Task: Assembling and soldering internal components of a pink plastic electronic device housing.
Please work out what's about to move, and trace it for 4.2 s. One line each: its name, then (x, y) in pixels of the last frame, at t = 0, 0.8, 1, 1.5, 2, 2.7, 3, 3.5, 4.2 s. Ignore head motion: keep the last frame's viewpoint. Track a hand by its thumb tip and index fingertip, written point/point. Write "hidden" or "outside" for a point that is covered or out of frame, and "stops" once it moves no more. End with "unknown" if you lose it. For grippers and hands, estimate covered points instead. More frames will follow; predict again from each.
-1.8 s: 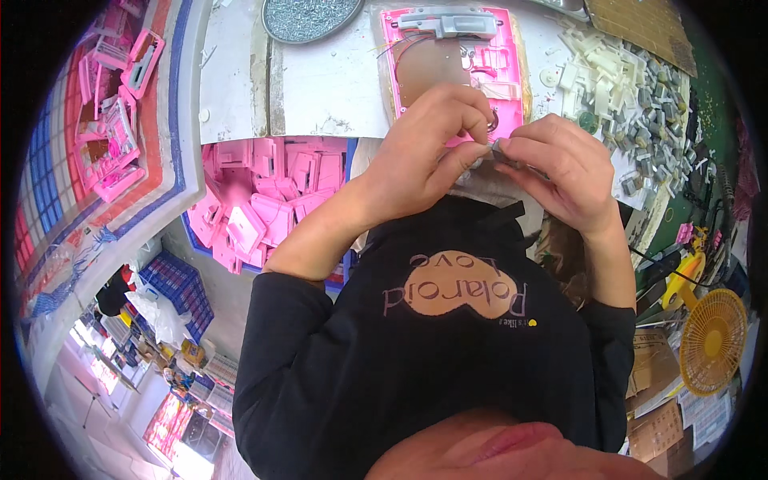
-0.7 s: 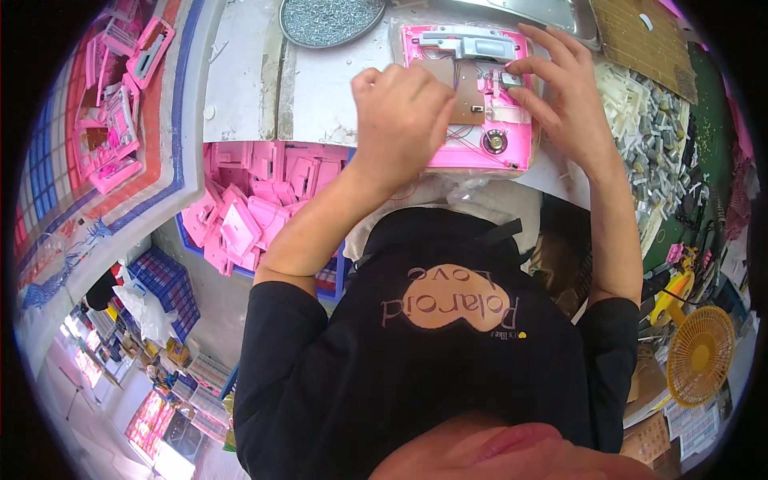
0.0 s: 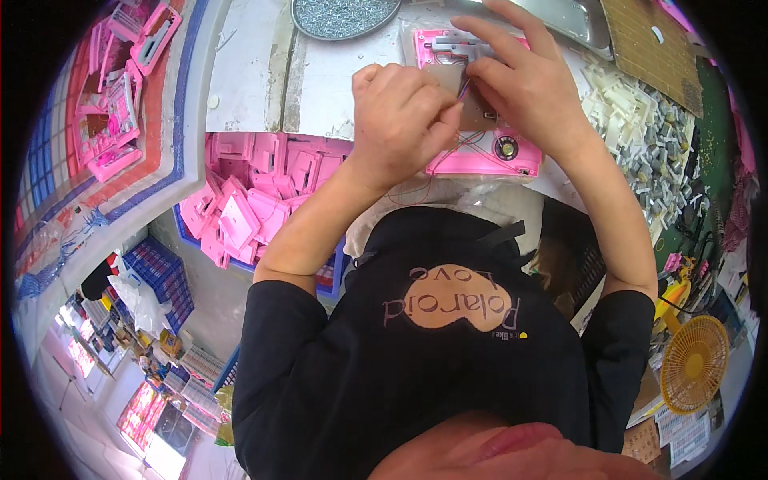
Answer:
black soldering iron: hidden hidden hidden hidden hidden (697, 269) (676, 259) (592, 178) (594, 180)
thin colored wires: (463, 82) (510, 74) (509, 72) (523, 83) (517, 92) (521, 82) hidden hidden hidden
left hand: (450, 109)/(448, 99) (411, 51)/(406, 22) (437, 79)/(448, 38) (508, 77)/(507, 74) (503, 84)/(506, 82) (499, 78)/(492, 70) (514, 96)/(510, 94) stops
right hand: (487, 82)/(487, 69) (528, 80)/(531, 73) (526, 76)/(530, 69) (521, 86)/(527, 79) (620, 118)/(629, 102) (717, 282)/(716, 270) (676, 259)/(684, 249) (574, 173)/(592, 157) (572, 176)/(591, 161)

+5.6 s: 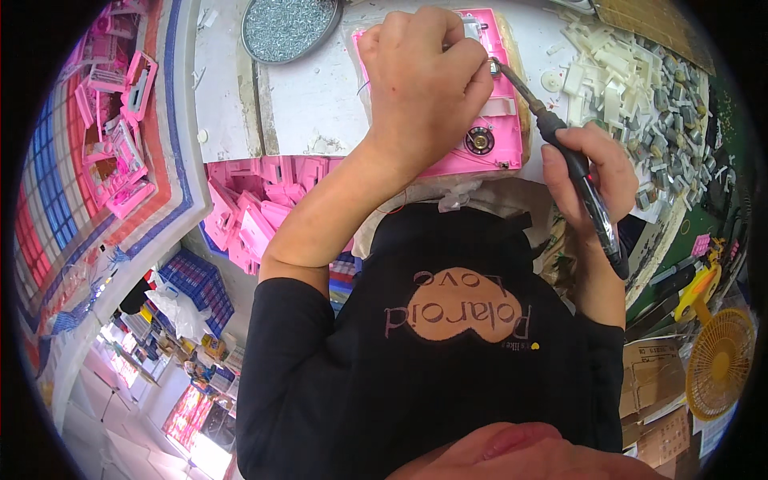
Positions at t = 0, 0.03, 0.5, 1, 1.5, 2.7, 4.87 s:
black soldering iron: (570, 156) (570, 156) (581, 158) (582, 158) (573, 156) (578, 161) (551, 74)
left hand: (481, 67)/(470, 65) (482, 68)/(470, 65) (481, 67)/(469, 66) (480, 66)/(471, 65) (481, 67)/(471, 63) (480, 66)/(472, 68) (430, 54)/(417, 48)
right hand: (541, 146)/(565, 129) (541, 148)/(564, 130) (551, 145)/(572, 131) (550, 146)/(572, 130) (540, 143)/(563, 128) (548, 149)/(570, 134) (509, 89)/(537, 37)

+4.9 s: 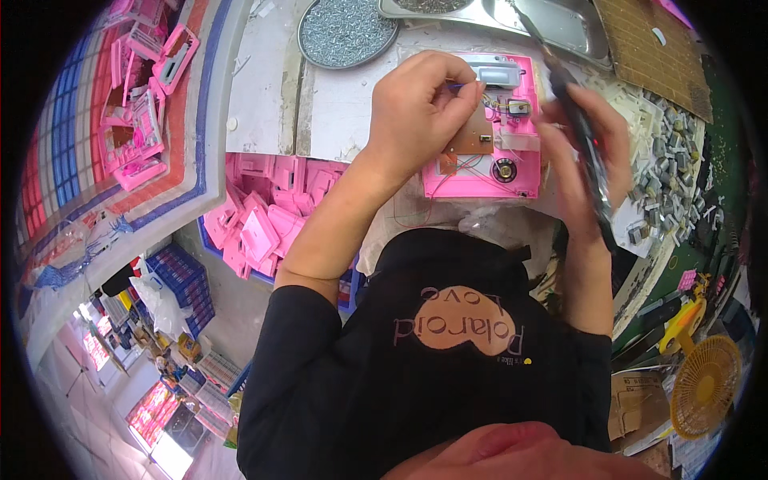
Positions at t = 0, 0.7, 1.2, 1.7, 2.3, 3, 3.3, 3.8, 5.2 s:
black soldering iron: (574, 120) (530, 81) (509, 93) (554, 82) (527, 114) (596, 145) (564, 168) (557, 166) (558, 162)
thin colored wires: (480, 88) (482, 85) (483, 89) (492, 89) (489, 89) (491, 100) stops
left hand: (474, 89)/(466, 81) (480, 93)/(473, 86) (480, 95)/(473, 88) (487, 100)/(480, 94) (472, 96)/(467, 85) (475, 97)/(468, 96) (470, 94)/(466, 93) stops
right hand: (537, 129)/(567, 88) (486, 88)/(508, 35) (489, 93)/(486, 54) (503, 90)/(538, 41) (503, 118)/(511, 84) (571, 149)/(600, 128) (548, 165)/(561, 151) (538, 160)/(549, 149) (537, 157)/(547, 140)

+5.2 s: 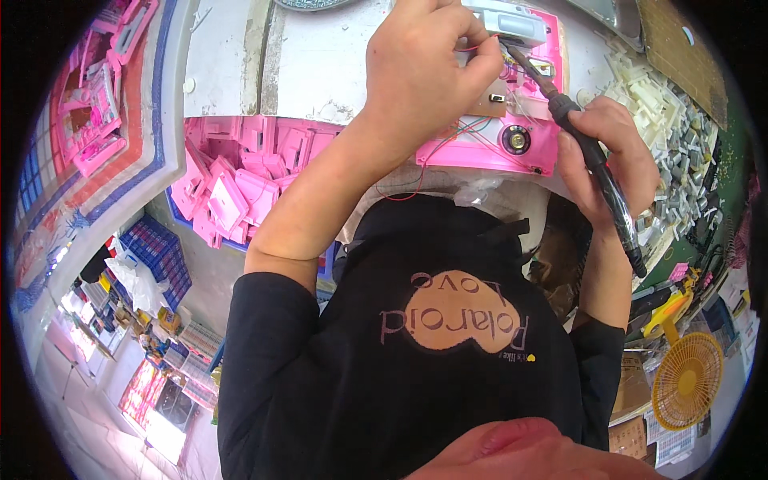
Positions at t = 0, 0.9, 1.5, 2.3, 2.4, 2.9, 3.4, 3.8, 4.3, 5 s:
black soldering iron: (583, 140) (579, 138) (580, 138) (611, 166) (614, 166) (638, 176) (584, 100) (597, 125) (616, 193) (619, 183)
thin colored wires: (504, 55) (504, 55) (505, 54) (509, 59) (510, 59) (518, 70) hidden hidden hidden hidden
left hand: (484, 43)/(472, 42) (485, 43)/(473, 43) (484, 42)/(473, 43) (483, 41)/(470, 43) (483, 41)/(469, 43) (506, 78)/(512, 64) (517, 91)/(517, 79) (519, 95)/(523, 86) (511, 116)/(509, 107) (514, 119)/(509, 110)
right hand: (557, 129)/(575, 113) (552, 128)/(572, 111) (552, 130)/(573, 112) (587, 156)/(615, 144) (588, 156)/(618, 146) (615, 167)/(646, 155) (543, 97)/(575, 47) (563, 110)/(590, 71) (604, 197)/(603, 164) (605, 177)/(603, 150)

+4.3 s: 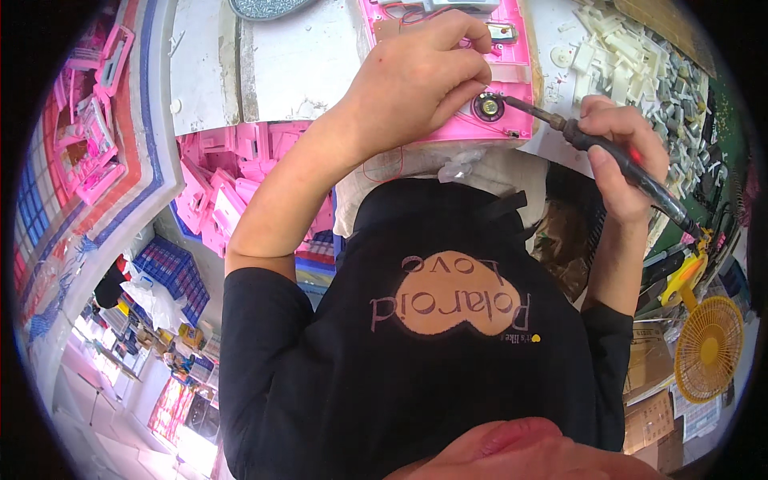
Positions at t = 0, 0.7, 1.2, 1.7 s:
black soldering iron: (606, 149) (607, 137) (628, 149) (626, 148)
right hand: (594, 154)/(587, 120) (591, 133)/(585, 105) (622, 154)/(619, 118) (618, 154)/(615, 116)

